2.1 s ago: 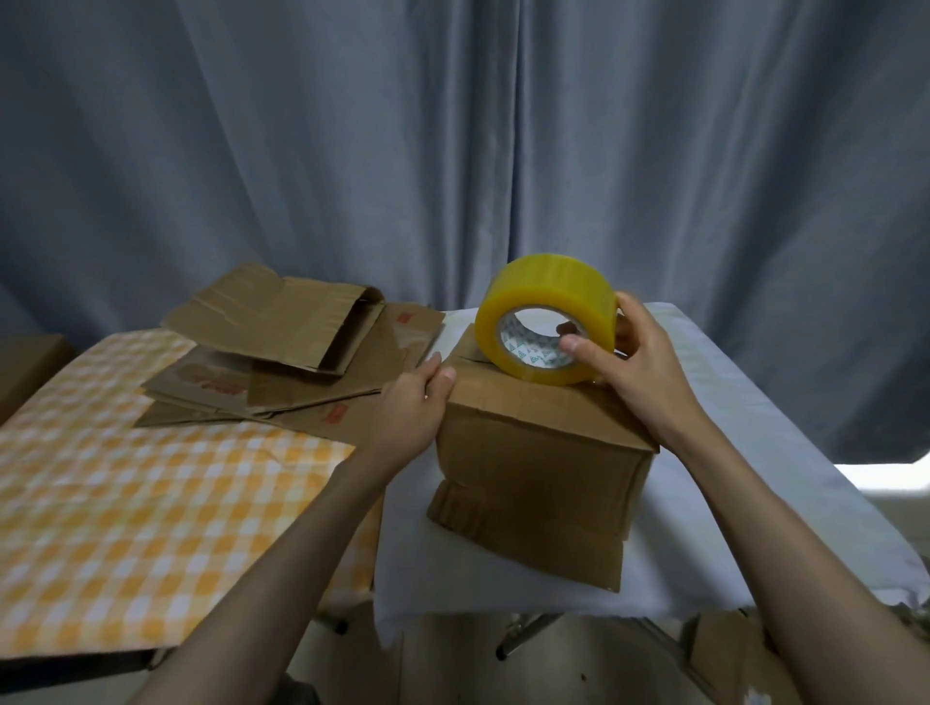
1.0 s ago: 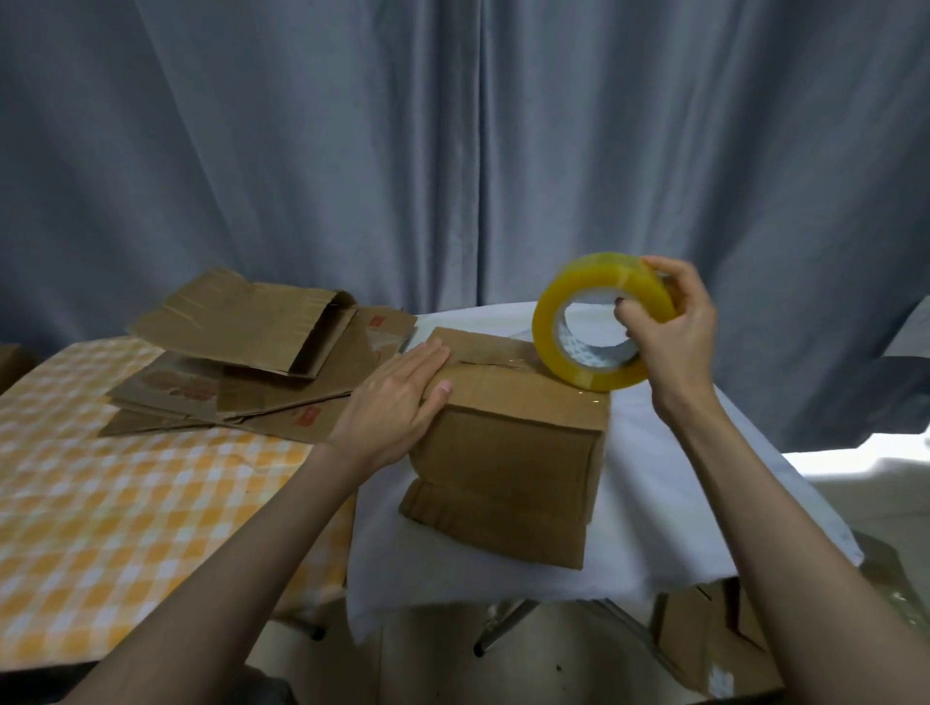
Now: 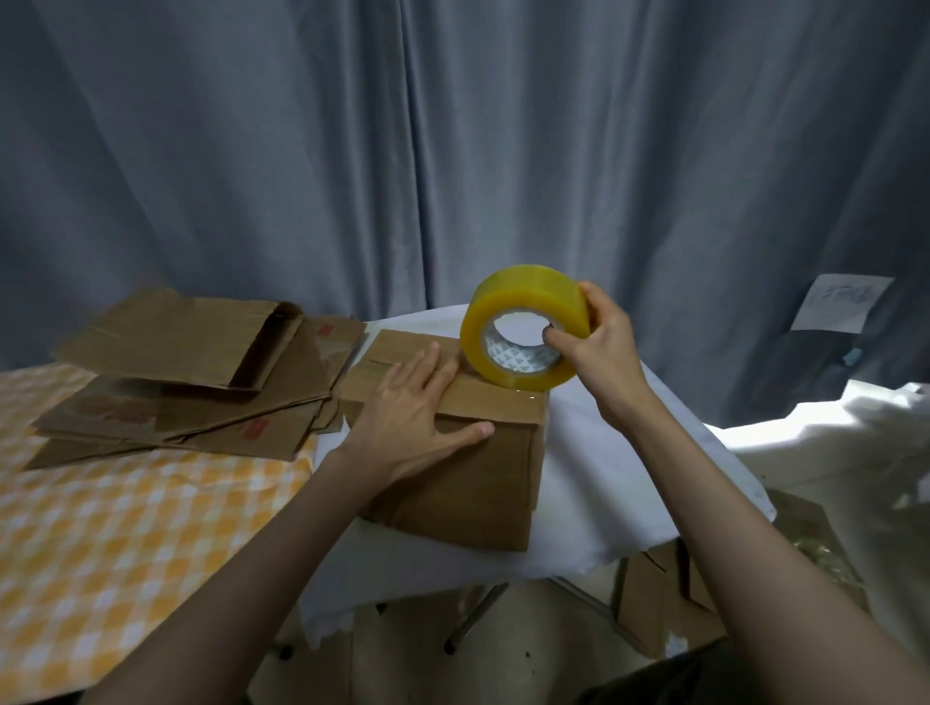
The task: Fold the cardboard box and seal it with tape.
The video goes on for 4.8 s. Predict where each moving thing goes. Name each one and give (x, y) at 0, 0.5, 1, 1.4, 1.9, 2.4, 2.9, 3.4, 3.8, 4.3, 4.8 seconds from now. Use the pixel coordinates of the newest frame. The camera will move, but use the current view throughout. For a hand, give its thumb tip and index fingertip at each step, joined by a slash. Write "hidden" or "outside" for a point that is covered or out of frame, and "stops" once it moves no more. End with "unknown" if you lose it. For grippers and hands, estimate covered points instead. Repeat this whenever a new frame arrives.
brown cardboard box: (450, 440) (451, 439) (450, 441) (453, 440) (455, 440) (443, 399) (452, 401) (447, 381) (445, 376) (447, 375) (449, 368)
yellow tape roll: (525, 329) (596, 353) (606, 363) (618, 375) (620, 415) (558, 436) (542, 451) (500, 449) (498, 453) (488, 454) (488, 454)
small pink box cutter: hidden (670, 474) (670, 474) (670, 474) (670, 474) (670, 474) (670, 474) (670, 474) (670, 474) (645, 452) (621, 431)
left hand: (487, 421)/(456, 347) (483, 417)/(474, 352) (496, 423)/(495, 354) (494, 421)/(495, 357) (495, 423)/(495, 359) (413, 386)/(467, 337) (522, 374)/(469, 338) (483, 361)/(452, 317) (475, 358)/(451, 312) (473, 362)/(454, 317) (464, 374)/(452, 334)
right hand: (541, 329)/(554, 295) (619, 351)/(611, 318) (628, 360)/(621, 325) (644, 368)/(629, 338) (646, 407)/(636, 376) (570, 447)/(590, 415) (533, 455)/(554, 435) (501, 438)/(504, 455) (501, 433)/(493, 446) (639, 449)/(638, 445) (606, 434)/(611, 421)

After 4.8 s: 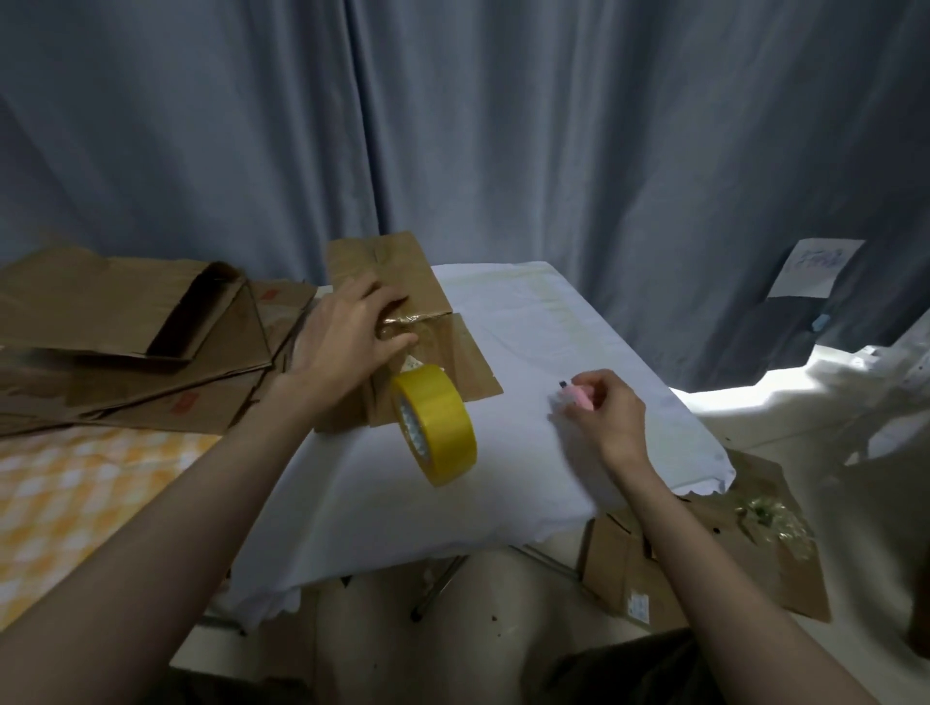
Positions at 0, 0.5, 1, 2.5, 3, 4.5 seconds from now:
yellow tape roll: (433, 424) (433, 424) (441, 430) (445, 429) (442, 427) (448, 441)
small pink box cutter: (580, 395) (420, 326) (417, 353) (420, 358) (423, 358) (525, 403)
left hand: (413, 338)/(399, 294) (386, 355)/(371, 390) (442, 406)/(422, 433) (418, 372)/(407, 376) (403, 374)/(402, 382) (413, 377)/(420, 383)
right hand: (567, 399)/(573, 386) (424, 330)/(411, 319) (426, 359)/(411, 351) (426, 364)/(407, 356) (426, 364)/(409, 357) (426, 398)/(434, 379)

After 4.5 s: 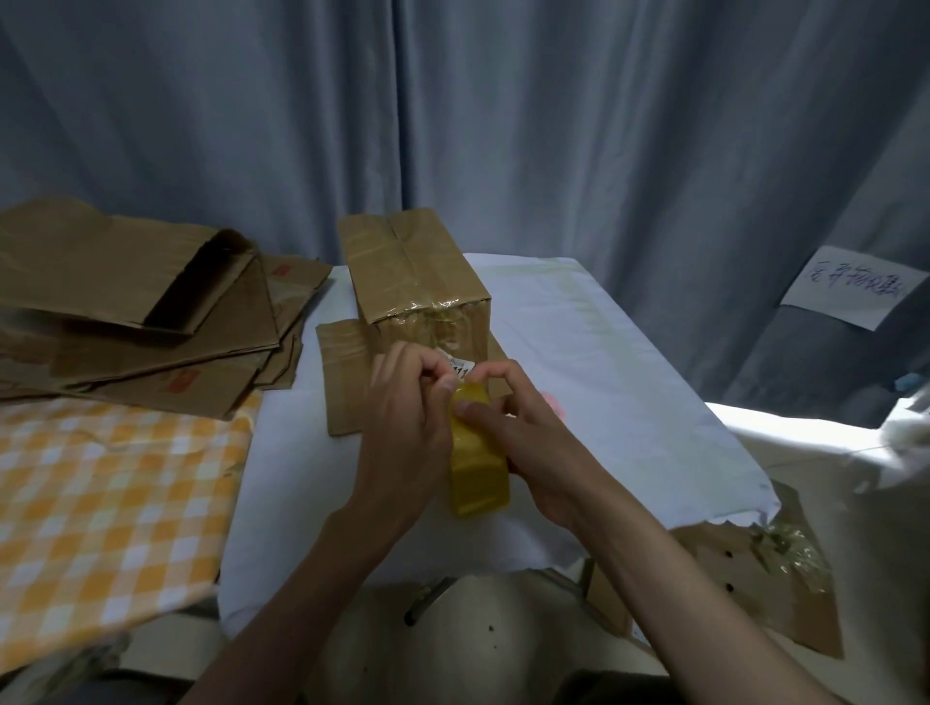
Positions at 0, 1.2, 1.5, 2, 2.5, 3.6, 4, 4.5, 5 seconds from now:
brown cardboard box: (414, 305) (414, 305) (419, 328) (415, 321) (418, 319) (411, 329) stops
yellow tape roll: (477, 451) (624, 404) (643, 424) stops
left hand: (441, 375)/(449, 382) (512, 314)/(497, 330) (420, 287)/(427, 286) (407, 312)/(414, 288) (417, 317)/(420, 293) (421, 347)/(419, 290) (435, 348)/(419, 295) (409, 346)/(418, 293) (417, 273)/(418, 270)
right hand: (454, 399)/(462, 377) (606, 401)/(615, 359) (606, 429)/(602, 398) (517, 354)/(515, 350) (450, 344)/(484, 344) (440, 331)/(454, 299) (423, 350)/(448, 308) (415, 352)/(419, 311) (421, 339)/(419, 307)

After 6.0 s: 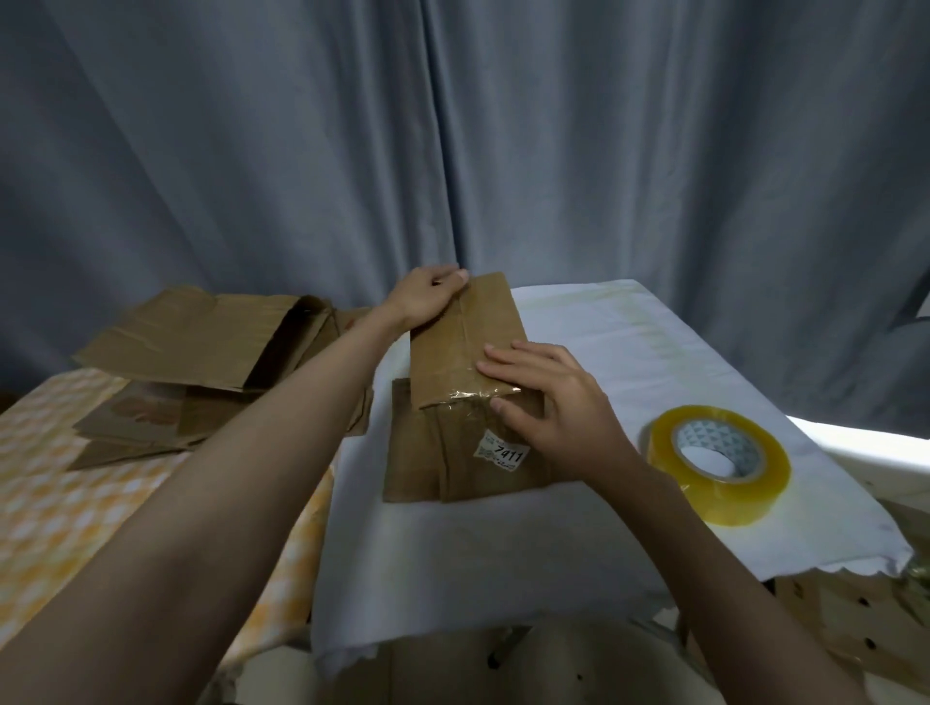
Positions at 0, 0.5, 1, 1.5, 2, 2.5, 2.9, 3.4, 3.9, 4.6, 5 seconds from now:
brown cardboard box: (472, 390) (441, 410) (446, 428) (449, 435) (463, 441) (478, 441) stops
yellow tape roll: (718, 464) (718, 464) (718, 464) (709, 466) (692, 414) (668, 421) (678, 433) (690, 446) (697, 453) (670, 462) (647, 450)
left hand: (467, 273)/(460, 275) (383, 294)/(368, 310) (462, 352)/(446, 319) (549, 421)/(526, 323) (584, 396)/(536, 311) (646, 373)/(671, 369) (663, 389)/(673, 376) (636, 339)/(649, 347) (623, 361)/(645, 336) (535, 274)/(541, 247) (532, 293)/(533, 271)
right hand: (488, 399)/(481, 359) (537, 360)/(550, 319) (561, 349)/(553, 318) (679, 512)/(692, 456) (704, 438)/(706, 435) (681, 431)/(652, 408) (683, 430)/(660, 407) (688, 375)/(680, 416) (684, 376)/(686, 422) (665, 417)/(641, 445) (635, 379)/(610, 416)

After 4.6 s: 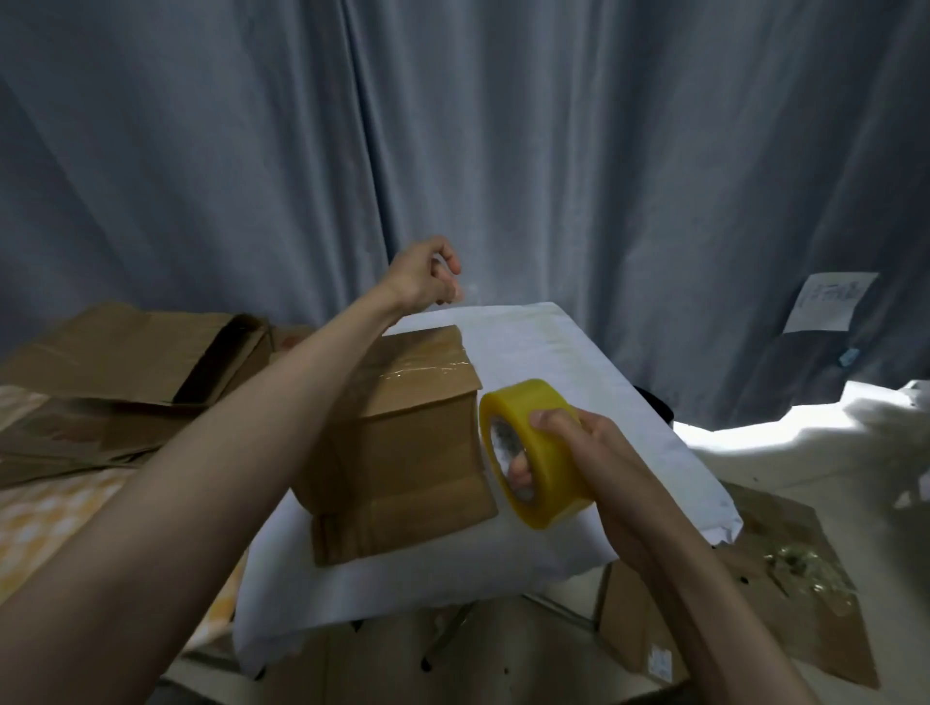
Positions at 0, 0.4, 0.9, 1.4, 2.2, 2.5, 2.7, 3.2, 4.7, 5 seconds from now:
brown cardboard box: (392, 440) (392, 440) (392, 440) (384, 446) (378, 447) (365, 446) (362, 439) (358, 434) stops
yellow tape roll: (535, 452) (511, 441) (509, 446) (504, 454) (504, 480) (469, 472) (460, 472) (455, 470) (464, 487) (464, 488)
small pink box cutter: (521, 448) (521, 448) (521, 448) (521, 448) (521, 448) (521, 448) (521, 448) (521, 448) (529, 385) (501, 426)
left hand: (448, 299)/(451, 277) (448, 314)/(448, 296) (452, 323)/(455, 308) (461, 327)/(463, 326) (478, 366)/(461, 336) (472, 370)/(448, 326) (469, 378)/(446, 326) (463, 369)/(444, 322) (438, 404)/(423, 412) (474, 452)/(437, 469)
right hand: (532, 416)/(518, 440) (505, 386)/(489, 416) (506, 391)/(488, 419) (499, 401)/(484, 424) (493, 438)/(484, 452) (461, 450)/(456, 462) (441, 449)/(437, 465) (441, 435)/(437, 461) (516, 386)/(536, 376) (484, 430)/(485, 416)

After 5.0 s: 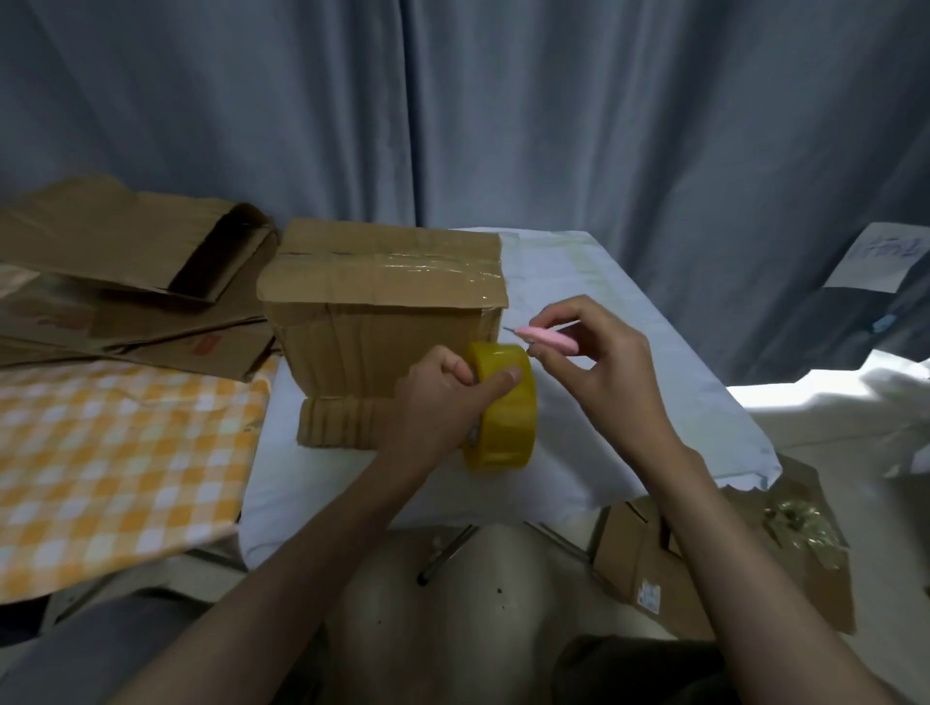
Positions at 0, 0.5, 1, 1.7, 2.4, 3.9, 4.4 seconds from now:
small pink box cutter: (549, 340) (521, 342) (515, 341) (541, 338) hidden (609, 386) (609, 386)
left hand: (513, 368)/(468, 384) (513, 381)/(473, 393) (511, 378)/(472, 391) (516, 366)/(485, 334) (517, 369)/(488, 338) (495, 352)/(495, 352) (501, 336)/(502, 348)
right hand: (530, 343)/(532, 327) (511, 346)/(504, 333) (508, 345)/(498, 331) (536, 343)/(524, 334) (565, 385)/(563, 367) (514, 357)/(503, 361) (508, 368)/(526, 351)

